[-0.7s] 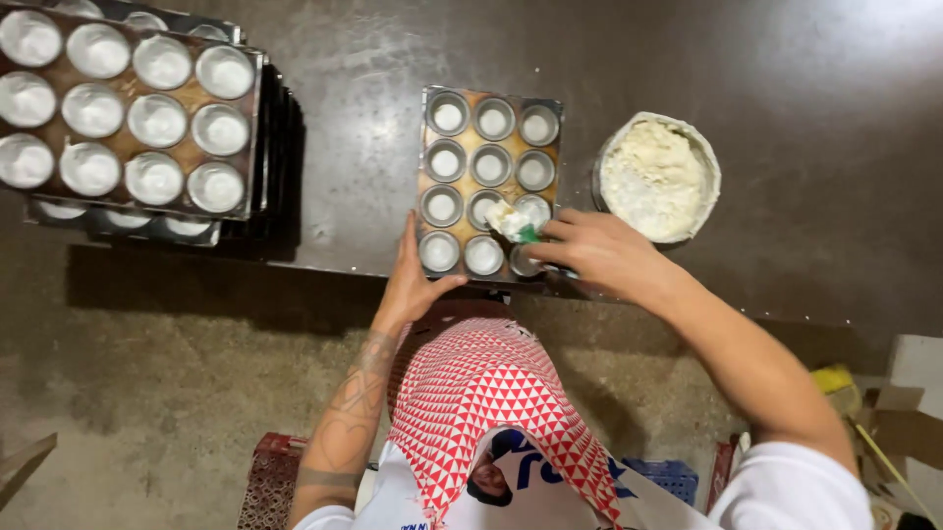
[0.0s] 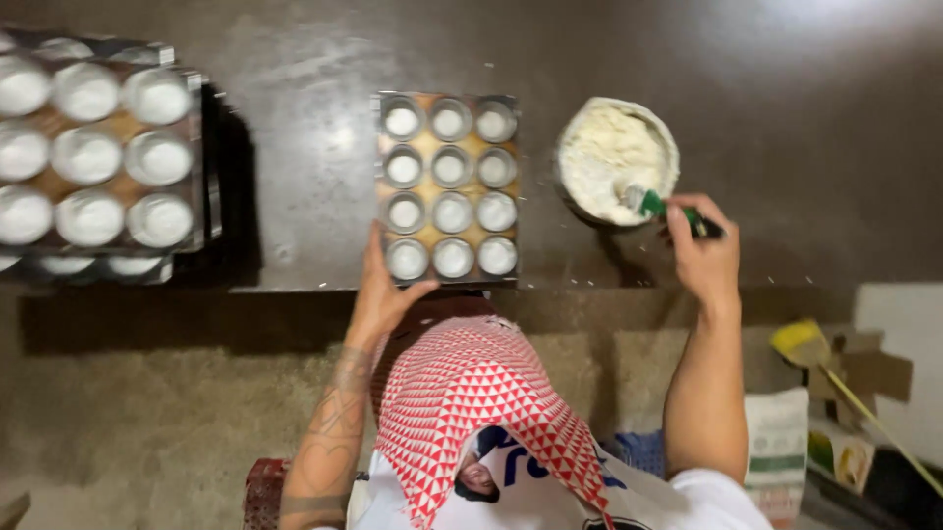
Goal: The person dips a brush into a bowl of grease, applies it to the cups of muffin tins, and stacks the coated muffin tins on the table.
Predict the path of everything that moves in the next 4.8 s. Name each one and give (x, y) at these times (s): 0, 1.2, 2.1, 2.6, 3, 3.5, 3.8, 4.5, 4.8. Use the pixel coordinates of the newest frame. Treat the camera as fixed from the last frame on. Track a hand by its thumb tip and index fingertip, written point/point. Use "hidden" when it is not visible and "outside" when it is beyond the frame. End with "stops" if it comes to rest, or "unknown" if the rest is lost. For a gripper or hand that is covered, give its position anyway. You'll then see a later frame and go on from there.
green-handled pastry brush: (663, 209) (439, 198) (598, 209) (528, 160) (683, 211) (565, 205) (462, 180) (668, 200) (650, 202)
right hand: (671, 211)/(664, 206) (449, 173)/(436, 183) (610, 231)/(603, 207) (552, 131)/(530, 141) (688, 205)/(688, 208) (578, 236)/(568, 212) (475, 197)/(464, 187) (670, 196)/(672, 195) (653, 203)/(651, 200)

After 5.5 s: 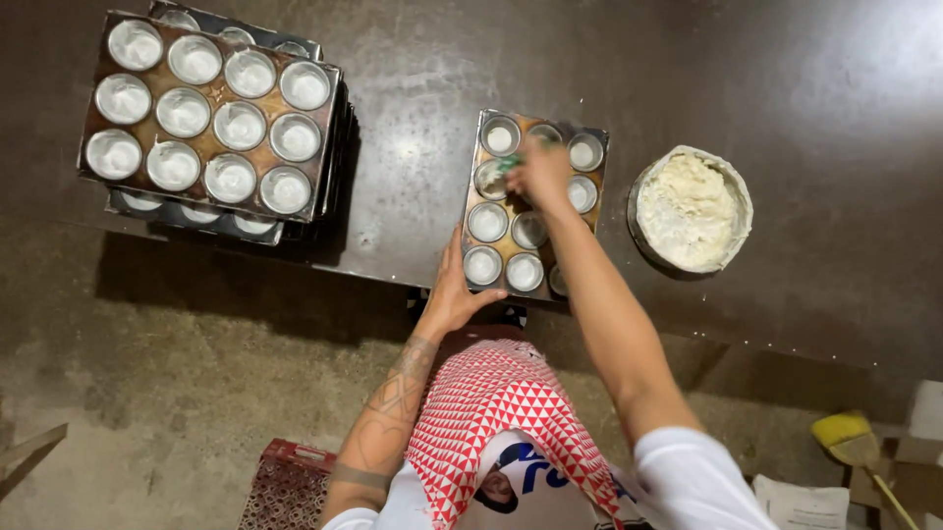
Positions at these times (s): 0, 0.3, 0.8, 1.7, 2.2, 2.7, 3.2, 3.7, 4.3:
green-handled pastry brush: (511, 163) (717, 256) (711, 241) (745, 233) (735, 241) (554, 123) (737, 237) (712, 232) (516, 108)
right hand: (524, 141)/(516, 158) (730, 254)/(717, 247) (719, 243)/(714, 238) (761, 229)/(745, 218) (735, 238)/(731, 236) (547, 118)/(549, 121) (744, 235)/(736, 231) (711, 231)/(707, 227) (512, 84)/(512, 109)

